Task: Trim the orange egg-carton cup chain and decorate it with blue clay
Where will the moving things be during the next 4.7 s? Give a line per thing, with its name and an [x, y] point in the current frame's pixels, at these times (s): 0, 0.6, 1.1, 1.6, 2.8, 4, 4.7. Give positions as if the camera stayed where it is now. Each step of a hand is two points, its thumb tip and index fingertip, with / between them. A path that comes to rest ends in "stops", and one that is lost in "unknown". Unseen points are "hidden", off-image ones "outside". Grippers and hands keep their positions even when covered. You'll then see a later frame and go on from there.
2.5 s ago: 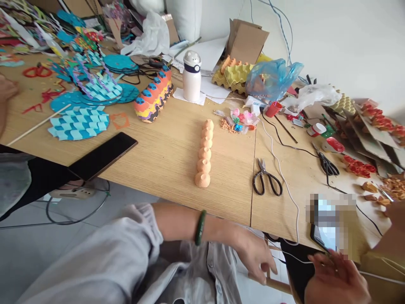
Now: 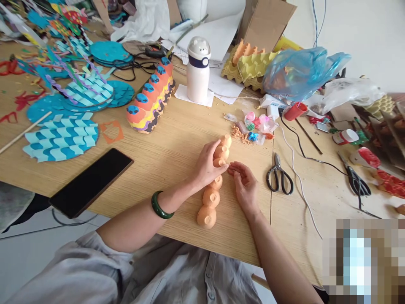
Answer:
left hand: [225, 165]/[222, 140] [228, 164]/[219, 141] [227, 162]/[218, 141] [225, 160]/[216, 139] [223, 158]/[217, 141] stops
right hand: [235, 170]/[233, 163] [235, 169]/[233, 165] [236, 169]/[233, 165] [238, 169]/[232, 166] [242, 165]/[236, 166] [238, 166]/[233, 167] [260, 153]/[252, 148]

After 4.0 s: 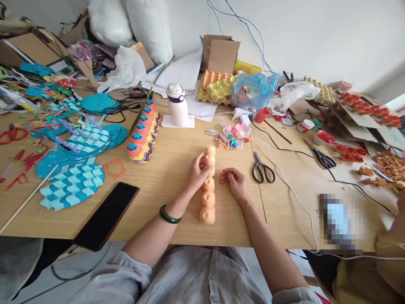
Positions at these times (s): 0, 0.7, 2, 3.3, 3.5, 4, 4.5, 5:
orange egg-carton cup chain: [209, 185] [208, 184] [207, 183] [210, 193] stops
small bag of blue clay: [234, 144] [234, 144] [231, 153] [256, 156] [258, 155] [240, 159] [240, 162] [239, 163]
left hand: [211, 165]/[204, 153] [212, 166]/[205, 154] [211, 165]/[204, 153] [232, 156]/[235, 157] [238, 160]/[242, 163] [244, 165]/[236, 161] [238, 163]/[235, 164] [235, 165]/[233, 172]
right hand: [225, 170]/[223, 172] [240, 155]/[234, 152] [239, 158]/[232, 147] [258, 161]/[251, 162] [260, 160]/[253, 161] [241, 164]/[240, 169] [237, 167]/[233, 168] [236, 166]/[235, 169]

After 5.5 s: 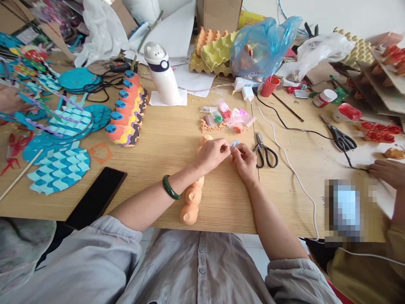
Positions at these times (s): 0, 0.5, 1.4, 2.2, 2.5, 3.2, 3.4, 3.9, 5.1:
small bag of blue clay: [234, 145] [235, 143] [231, 149] [234, 151] [238, 148] [234, 150] [234, 149] [230, 145] [212, 129]
small bag of red clay: [225, 111] [225, 111] [225, 111] [225, 111] [225, 111] [225, 111] [225, 111] [225, 111] [237, 125]
left hand: [229, 148]/[226, 153] [229, 148]/[228, 152] [229, 154]/[237, 142] [229, 156]/[233, 146] [232, 153]/[233, 151] [229, 151]/[230, 151] [226, 147]/[228, 143] [195, 148]/[195, 139] [192, 146]/[197, 143]
right hand: [232, 148]/[232, 154] [231, 148]/[234, 151] [236, 146]/[237, 151] [239, 144]/[237, 151] [247, 141]/[243, 147] [239, 144]/[236, 150] [241, 143]/[237, 149] [237, 146]/[235, 148] [241, 104]/[239, 111]

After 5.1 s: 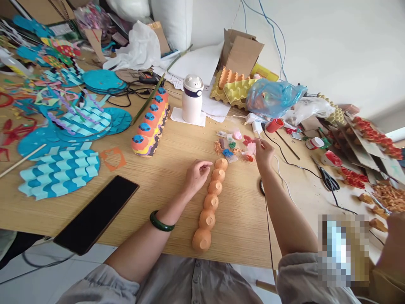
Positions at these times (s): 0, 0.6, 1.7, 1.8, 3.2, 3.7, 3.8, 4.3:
small bag of red clay: [249, 155] [241, 185] [240, 218] [239, 218] [254, 191] [249, 155] [247, 151] [243, 149]
left hand: [208, 167]/[213, 165] [207, 165]/[211, 164] [240, 218]/[246, 205] [239, 220]/[245, 204] [210, 171]/[210, 162] [210, 168]/[211, 164] stops
right hand: [256, 138]/[252, 143] [249, 180]/[246, 187] [255, 216]/[247, 221] [254, 218]/[247, 222] [260, 191]/[257, 194] [256, 156]/[253, 160] [256, 154]/[254, 154] [243, 160]/[240, 146]

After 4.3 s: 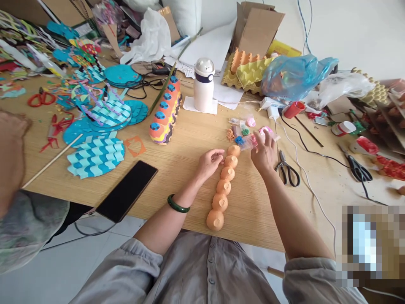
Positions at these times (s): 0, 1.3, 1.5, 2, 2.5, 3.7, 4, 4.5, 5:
small bag of blue clay: [240, 142] [240, 141] [248, 141] [259, 171] [264, 193] [262, 199] [259, 199] [266, 210] [265, 207]
left hand: [222, 155]/[224, 152] [221, 156]/[225, 154] [221, 157]/[225, 154] [233, 163]/[237, 162] [254, 192]/[257, 194] [253, 194]/[261, 188] [249, 196]/[256, 191] [256, 200]/[262, 203] [257, 194]/[259, 196]
right hand: [256, 147]/[253, 133] [243, 148]/[239, 142] [247, 143]/[246, 145] [262, 169]/[261, 175] [262, 195]/[261, 195] [265, 195]/[259, 195] [266, 197]/[261, 198] [273, 204]/[273, 211] [271, 200]/[268, 206]

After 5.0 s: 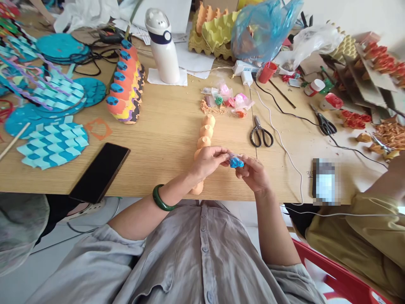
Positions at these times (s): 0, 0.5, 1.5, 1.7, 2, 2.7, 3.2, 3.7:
small bag of blue clay: [236, 161] [234, 159] [239, 154] [243, 156] [248, 157] [232, 150] [217, 149] [196, 133]
left hand: [231, 155]/[234, 156] [226, 154]/[233, 154] [240, 155]/[234, 155] [236, 150]/[234, 154] [239, 158]/[240, 160] [227, 155]/[226, 154] [212, 157]/[208, 156] [191, 137]/[190, 135]
right hand: [241, 155]/[240, 162] [240, 157]/[239, 158] [244, 152]/[239, 153] [243, 153]/[239, 154] [241, 154]/[233, 151] [230, 155]/[225, 156] [242, 163]/[240, 166] [241, 164]/[236, 166]

